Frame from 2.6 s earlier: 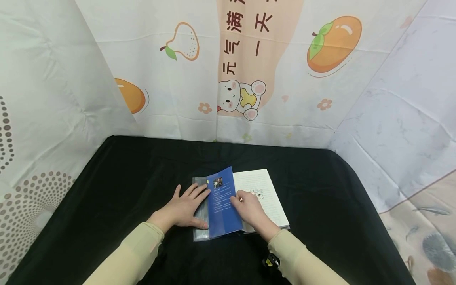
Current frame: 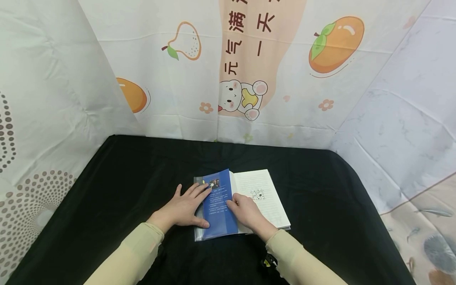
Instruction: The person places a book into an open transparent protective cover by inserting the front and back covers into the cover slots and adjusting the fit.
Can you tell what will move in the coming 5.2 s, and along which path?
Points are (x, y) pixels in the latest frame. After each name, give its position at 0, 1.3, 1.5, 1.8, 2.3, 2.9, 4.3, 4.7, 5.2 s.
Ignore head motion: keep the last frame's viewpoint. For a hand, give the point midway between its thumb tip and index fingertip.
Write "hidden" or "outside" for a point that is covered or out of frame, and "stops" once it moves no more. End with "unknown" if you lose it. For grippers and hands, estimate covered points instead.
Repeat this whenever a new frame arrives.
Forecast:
transparent plastic book cover: hidden (200, 211) hidden hidden hidden hidden (199, 210) (198, 207) (197, 199)

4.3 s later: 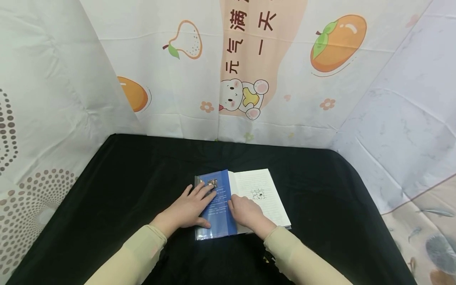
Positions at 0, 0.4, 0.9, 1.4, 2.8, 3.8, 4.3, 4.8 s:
book with blue cover: (240, 201) (240, 201) (239, 201) (239, 201) (236, 196) (227, 195) (224, 195) (220, 195)
transparent plastic book cover: (200, 209) (199, 206) (198, 198) (198, 196) (198, 187) (189, 185) (185, 184) (182, 184)
left hand: (218, 211) (221, 216) (227, 221) (230, 225) (223, 216) (208, 210) (202, 210) (197, 210)
right hand: (234, 207) (236, 208) (241, 206) (248, 204) (249, 206) unknown

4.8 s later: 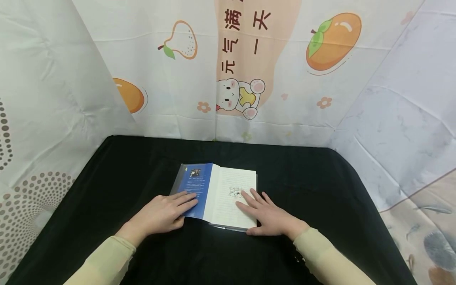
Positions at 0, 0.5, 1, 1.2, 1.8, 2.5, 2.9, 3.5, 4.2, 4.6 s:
left hand: (194, 211) (193, 212) (203, 213) (215, 215) (235, 220) (240, 219) stops

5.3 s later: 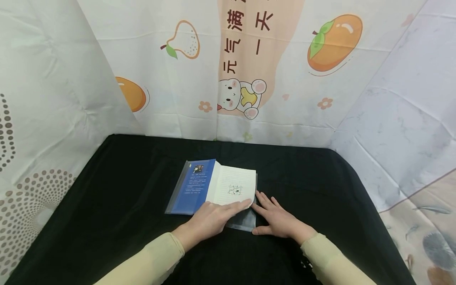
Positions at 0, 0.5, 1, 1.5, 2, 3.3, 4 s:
left hand: (244, 211) (241, 209) (240, 208) (240, 207) (239, 206) (245, 205) (239, 193)

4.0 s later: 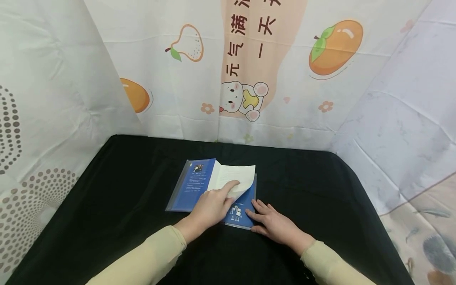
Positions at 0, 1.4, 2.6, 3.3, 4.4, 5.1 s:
left hand: (240, 194) (196, 188) (181, 193) (176, 199) (175, 208) (176, 211)

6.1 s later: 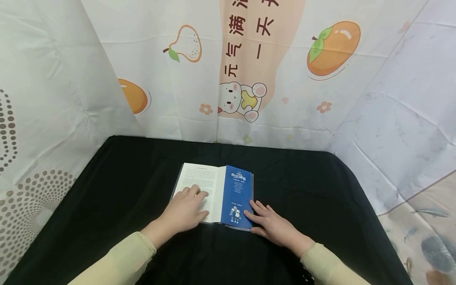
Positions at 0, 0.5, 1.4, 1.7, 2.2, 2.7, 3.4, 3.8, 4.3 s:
left hand: (209, 206) (231, 216) (233, 217) (234, 217) (233, 215) (231, 217) (233, 224) (233, 226) (233, 217)

